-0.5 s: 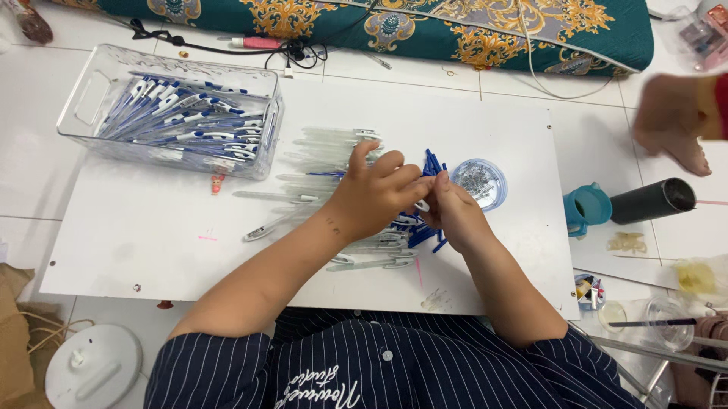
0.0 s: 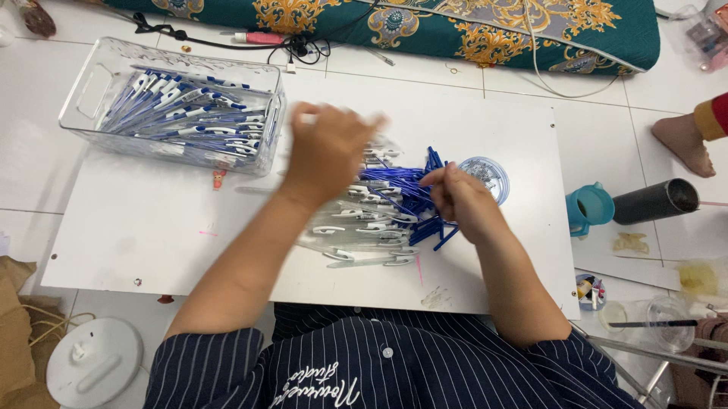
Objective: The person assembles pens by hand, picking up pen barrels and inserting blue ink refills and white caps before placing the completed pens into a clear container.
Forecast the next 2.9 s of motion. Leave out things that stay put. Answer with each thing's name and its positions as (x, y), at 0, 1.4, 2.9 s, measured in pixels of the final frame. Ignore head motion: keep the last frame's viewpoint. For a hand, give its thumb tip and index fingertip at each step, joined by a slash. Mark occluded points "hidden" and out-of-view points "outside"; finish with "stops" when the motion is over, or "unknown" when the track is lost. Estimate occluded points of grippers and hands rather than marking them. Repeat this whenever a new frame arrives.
left hand: (359, 134)/(380, 122) (240, 94)/(246, 82) (422, 162)/(425, 154)
right hand: (449, 165)/(424, 183) (485, 173)/(471, 161) (420, 168)/(422, 153)

